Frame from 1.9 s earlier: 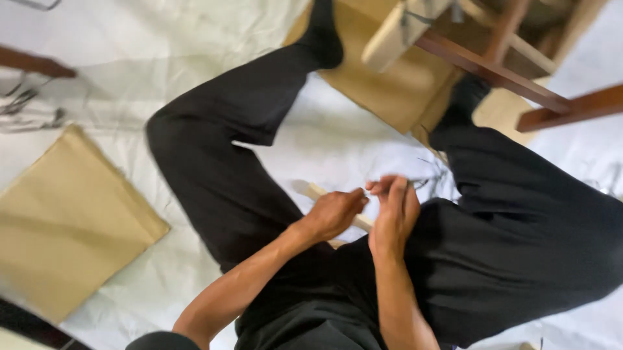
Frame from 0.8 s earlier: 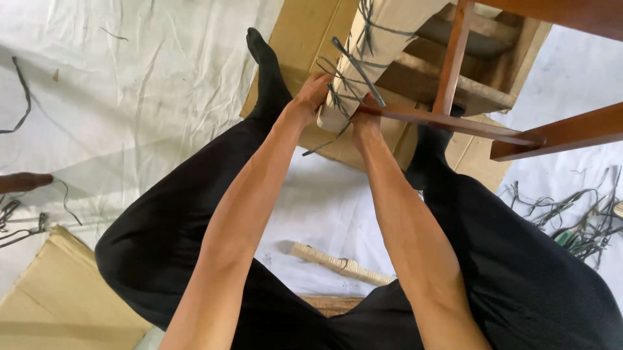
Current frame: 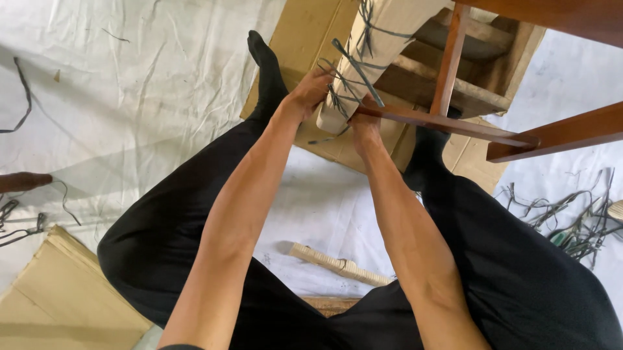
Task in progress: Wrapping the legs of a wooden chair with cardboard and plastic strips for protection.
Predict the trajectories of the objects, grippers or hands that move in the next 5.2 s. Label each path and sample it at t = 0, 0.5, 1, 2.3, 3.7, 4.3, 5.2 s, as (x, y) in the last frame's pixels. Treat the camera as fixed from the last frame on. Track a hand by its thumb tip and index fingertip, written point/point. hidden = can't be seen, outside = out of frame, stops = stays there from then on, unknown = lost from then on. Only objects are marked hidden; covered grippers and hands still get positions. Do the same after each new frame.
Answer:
dark plastic tying strip: (345, 128) (346, 100) (320, 113) (315, 117) (328, 106) (335, 96) (323, 114)
left hand: (342, 75)/(351, 76) (289, 69)/(303, 77) (312, 121)/(316, 117) (328, 134)/(327, 125) (316, 92)/(317, 97) (315, 67)/(313, 72) (309, 121)/(308, 117)
right hand: (352, 91)/(348, 86) (361, 106)/(363, 105) (347, 116)/(348, 120) (327, 124)/(323, 110) (328, 116)/(332, 115) (345, 116)/(344, 117) (325, 99)/(333, 100)

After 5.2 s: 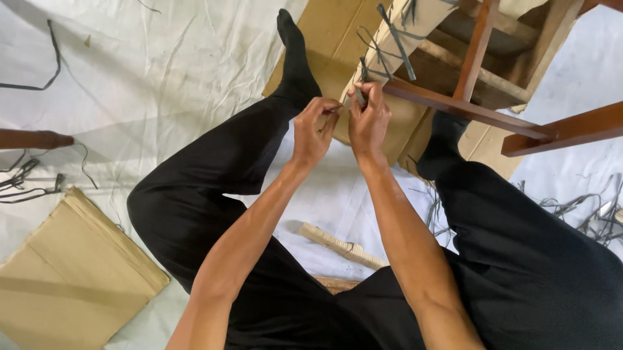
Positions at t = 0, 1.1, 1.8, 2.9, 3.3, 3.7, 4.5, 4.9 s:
dark plastic tying strip: (347, 102) (349, 88) (352, 86) (352, 84) (351, 67) stops
dark plastic tying strip: hidden hidden hidden hidden hidden hidden (560, 295) (535, 284)
left hand: (333, 107)/(333, 103) (339, 90)/(344, 80) (347, 93)/(346, 86) (340, 61)/(336, 63) (331, 79)/(327, 83) (331, 183)/(326, 161) (343, 195)/(343, 179) (338, 194)/(335, 182)
right hand: (351, 87)/(358, 89) (348, 93)/(348, 90) (354, 91)/(360, 87) (358, 97)/(361, 102) (367, 129)/(366, 128) (317, 175)/(319, 166) (510, 267)/(528, 268) (506, 266)/(508, 265)

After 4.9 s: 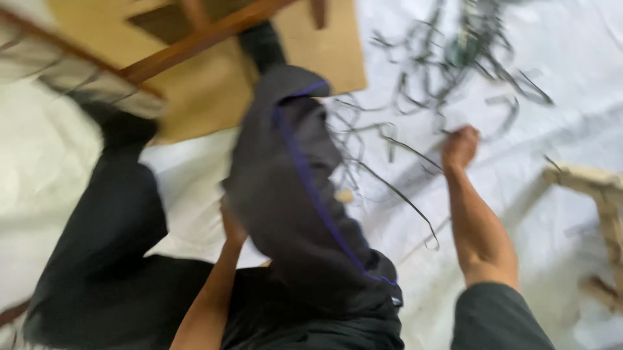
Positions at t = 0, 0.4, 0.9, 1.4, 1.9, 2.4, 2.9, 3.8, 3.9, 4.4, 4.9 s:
dark plastic tying strip: (492, 131) (440, 148) (87, 306) (84, 291) (213, 223) (182, 118) (137, 124) (106, 171) (99, 168) (102, 166) (102, 178)
left hand: (257, 205)/(247, 197) (247, 210)/(238, 202) (102, 315)/(136, 261) (74, 266)/(95, 251) (101, 188)/(105, 180) (148, 113)/(159, 115) (118, 118)/(130, 116) (128, 170)/(125, 167) (128, 172)/(125, 169) (132, 175)/(129, 172) (133, 177)/(128, 179)
right hand: (457, 136)/(458, 133) (422, 141)/(424, 141) (128, 289)/(134, 277) (144, 280)/(154, 276) (206, 164)/(203, 166) (196, 101)/(196, 103) (193, 110)/(194, 106) (135, 171)/(138, 167) (133, 172)/(137, 167) (133, 162)/(134, 155) (127, 165)/(119, 161)

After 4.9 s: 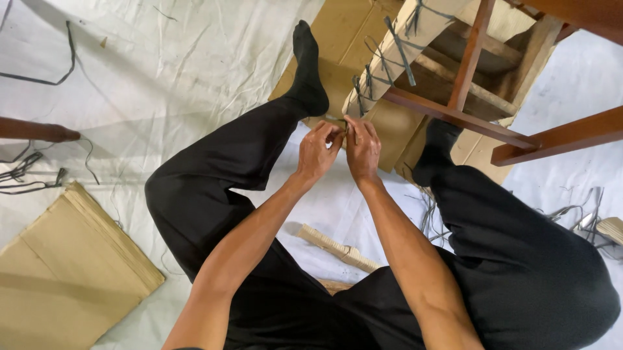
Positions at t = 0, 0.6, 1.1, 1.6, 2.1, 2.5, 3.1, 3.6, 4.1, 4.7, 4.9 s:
dark plastic tying strip: (342, 122) (350, 118) (349, 119) (348, 111) (351, 116) (351, 117) (355, 117) (351, 116) (352, 127) (348, 119) (353, 117)
left hand: (342, 134)/(338, 133) (341, 120)/(350, 110) (348, 112)/(346, 125) (334, 89)/(337, 93) (332, 87)/(332, 90) (334, 87)/(334, 90) (344, 109)/(345, 106) (349, 108)/(344, 109) (344, 119)/(340, 128) (341, 115)/(338, 116) (346, 115)/(345, 111)
right hand: (350, 125)/(348, 117) (349, 125)/(348, 122) (350, 122)/(351, 122) (357, 126)/(356, 132) (355, 129)/(358, 130) (358, 126)/(353, 126) (359, 123)/(358, 128) (352, 120)/(346, 125) (347, 130)/(343, 129) (352, 118)/(346, 122) (354, 119)/(348, 124)

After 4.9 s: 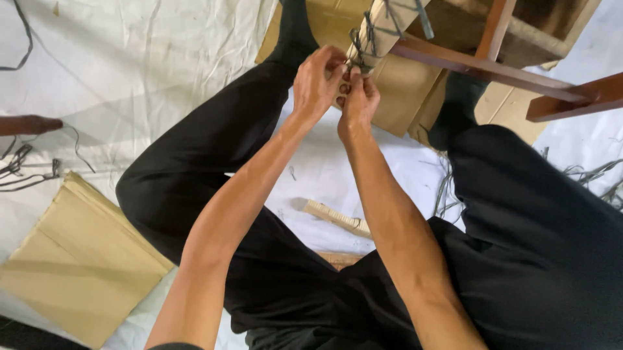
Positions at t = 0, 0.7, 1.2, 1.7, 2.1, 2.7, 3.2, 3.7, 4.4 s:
dark plastic tying strip: (352, 66) (435, 15) stops
narrow folded cardboard piece: (341, 219) (341, 219) (341, 219) (341, 219) (341, 219) (407, 163) (462, 119) (400, 91) (448, 138)
left hand: (343, 64)/(341, 60) (333, 56)/(328, 50) (331, 144)/(310, 128) (332, 167)/(328, 157) (353, 163)/(356, 155) (386, 145)/(389, 140) (399, 137)/(400, 118) (360, 121)/(358, 109) (536, 127)/(526, 106)
right hand: (355, 68)/(348, 74) (358, 84)/(348, 93) (334, 131)/(334, 133) (342, 133)/(340, 125) (503, 306)/(520, 309) outside outside outside (540, 196)/(565, 185)

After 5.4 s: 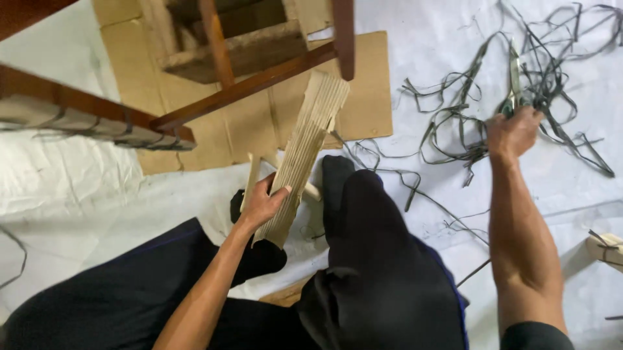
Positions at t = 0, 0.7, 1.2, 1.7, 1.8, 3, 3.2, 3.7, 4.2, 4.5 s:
wide corrugated cardboard strip: (304, 156) (237, 171) (153, 185) (86, 220) (82, 226) (101, 240) (105, 238) (103, 241) (110, 242) (108, 249)
green-handled scissors: (516, 92) (508, 125) (592, 92) (509, 178) (435, 224) (248, 270) stops
left hand: (288, 188)/(287, 176) (244, 221)/(245, 203) (182, 228)/(184, 209) (95, 225)/(98, 217) (86, 227)/(86, 219) (80, 230)/(85, 218) (80, 226)/(87, 216) (78, 228)/(78, 219) (88, 231)/(89, 221) (83, 236)/(88, 223)
right hand: (506, 119)/(522, 114) (501, 130)/(498, 146) (589, 89)/(578, 96) (460, 199)/(459, 201) (399, 206)/(401, 211) (223, 324)/(244, 283) stops

